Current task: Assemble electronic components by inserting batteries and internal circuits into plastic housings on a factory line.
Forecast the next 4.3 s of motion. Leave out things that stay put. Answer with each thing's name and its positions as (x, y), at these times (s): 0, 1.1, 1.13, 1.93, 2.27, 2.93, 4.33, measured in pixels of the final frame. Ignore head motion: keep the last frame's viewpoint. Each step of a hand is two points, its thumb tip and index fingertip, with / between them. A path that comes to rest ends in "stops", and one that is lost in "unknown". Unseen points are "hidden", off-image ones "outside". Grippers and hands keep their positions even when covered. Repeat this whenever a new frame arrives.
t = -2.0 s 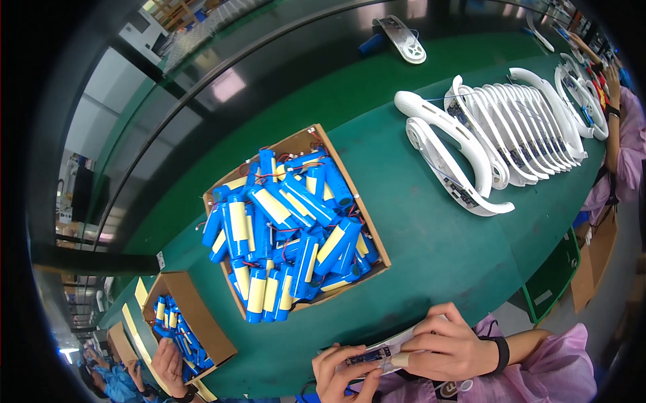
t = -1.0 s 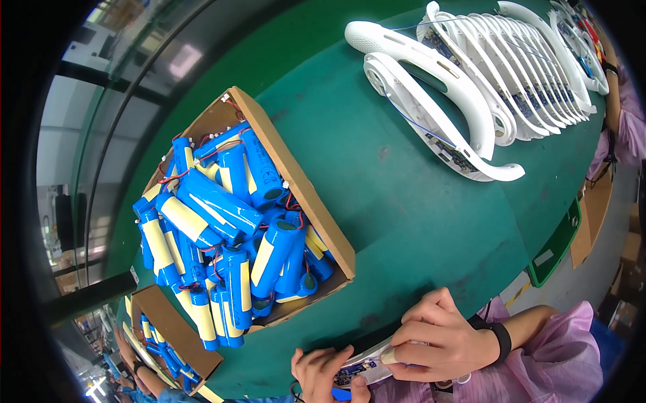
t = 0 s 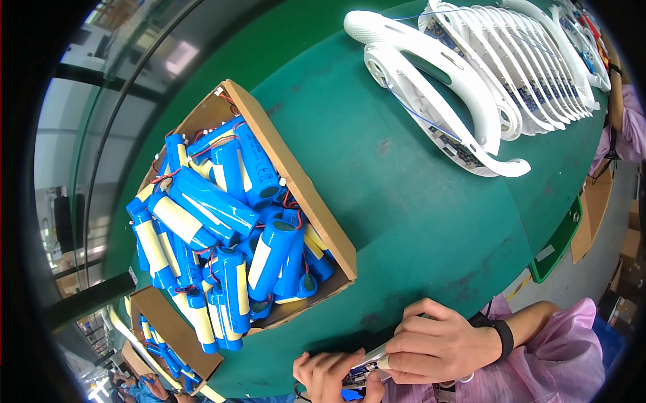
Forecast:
white curved plastic housing with circuit board: (371, 365) (377, 359) (376, 359) (375, 371) (348, 332) (359, 332) (351, 332)
left hand: (378, 373)/(361, 353) (364, 375)/(354, 351) (364, 375)/(354, 350) (363, 385)/(355, 369) (353, 350)/(340, 325) (345, 350)/(337, 320) (341, 347)/(330, 324)
right hand: (386, 372)/(391, 359) (408, 364)/(401, 337) (407, 363)/(398, 339) (284, 315)/(262, 279) (230, 244)/(224, 228) (381, 361)/(377, 351) (366, 345)/(363, 337)

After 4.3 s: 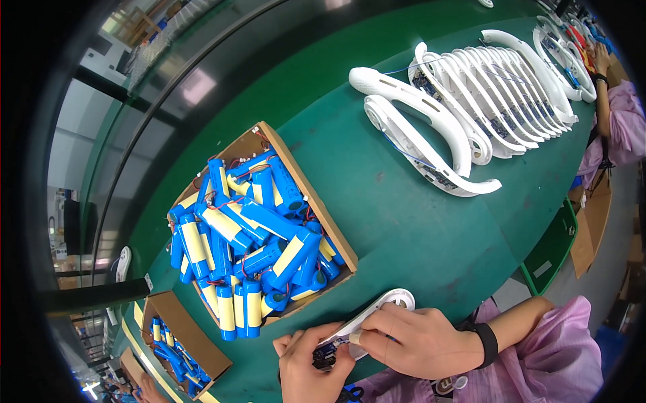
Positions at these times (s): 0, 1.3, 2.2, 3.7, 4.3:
white curved plastic housing with circuit board: (353, 332) (355, 335) (353, 355) (246, 67) (336, 28)
white curved plastic housing with circuit board: (122, 264) (122, 264) (122, 264) (143, 212) (356, 363)
blue cylindrical battery: hidden hidden hidden (224, 95) (318, 34)
left hand: (344, 347)/(335, 326) (347, 351)/(337, 331) (342, 368)/(330, 352) (150, 246)/(123, 230) (365, 377)/(341, 356)
right hand: (367, 345)/(364, 335) (369, 353)/(356, 342) (375, 358)/(366, 326) (256, 65)/(254, 63) (366, 357)/(370, 348)

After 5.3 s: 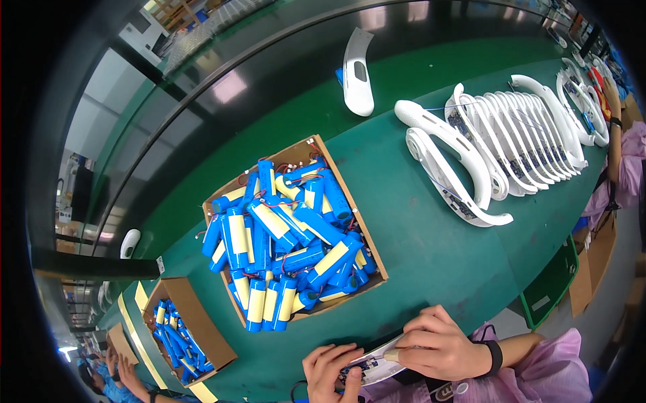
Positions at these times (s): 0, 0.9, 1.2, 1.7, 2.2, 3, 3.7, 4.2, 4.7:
white curved plastic housing with circuit board: (376, 365) (375, 363) (379, 360) (383, 384) (372, 336) (373, 343) stops
blue cylindrical battery: hidden hidden hidden hidden (368, 263) (443, 380) hidden hidden hidden
left hand: (359, 367)/(360, 353) (366, 366)/(360, 351) (376, 365)/(366, 357) (361, 384)/(356, 372) (367, 341)/(358, 323) (413, 390)/(409, 385) (378, 384)/(374, 373) (352, 350)/(354, 330) (352, 350)/(356, 331)
right hand: (398, 361)/(394, 358) (394, 365)/(386, 357) (397, 366)/(389, 361) (365, 315)/(353, 293) (376, 283)/(369, 257) (455, 359)/(421, 376) (403, 381)/(393, 375) (399, 346)/(387, 337) (398, 350)/(388, 341)

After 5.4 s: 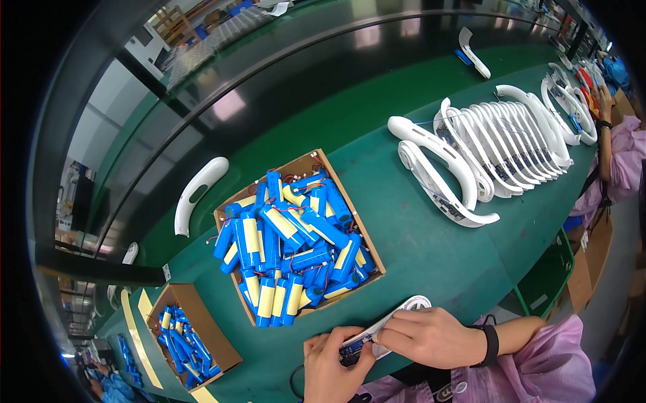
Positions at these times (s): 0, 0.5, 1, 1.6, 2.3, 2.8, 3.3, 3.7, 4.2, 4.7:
white curved plastic housing with circuit board: (371, 341) (382, 336) (383, 333) (411, 346) (447, 279) (387, 72) (338, 76) stops
white curved plastic housing with circuit board: (197, 190) (197, 190) (197, 190) (197, 190) (197, 190) (261, 131) (358, 342) (369, 355) (383, 366) (388, 361)
blue cylindrical battery: hidden hidden hidden hidden (441, 316) (353, 89) (386, 80) stops
left hand: (367, 346)/(360, 333) (384, 341)/(364, 338) (385, 334)/(376, 334) (395, 351)/(385, 340) (310, 232)/(298, 205) (244, 157)/(245, 147) (317, 379)/(329, 362) (362, 378)/(356, 371) (380, 367)/(373, 365) (375, 360)/(376, 351)
right hand: (395, 345)/(388, 336) (395, 349)/(384, 341) (401, 345)/(390, 336) (430, 332)/(429, 287) (492, 257)/(480, 241) (397, 74)/(391, 62) (366, 286)/(349, 253) (392, 349)/(386, 338) (395, 366)/(388, 358) (416, 361)/(402, 354)

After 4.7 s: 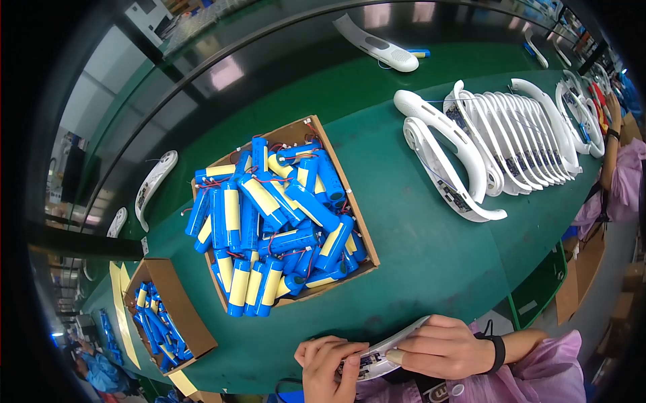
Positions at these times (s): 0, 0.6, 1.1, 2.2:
white curved plastic housing with circuit board: (376, 360) (374, 358) (373, 361) (378, 337)
left hand: (360, 356)/(362, 346) (370, 361)/(367, 348) (366, 365)/(364, 351) (367, 332)/(358, 319)
right hand: (404, 360)/(391, 352) (402, 360)/(391, 353) (396, 362)/(389, 356) (355, 203)/(361, 194)

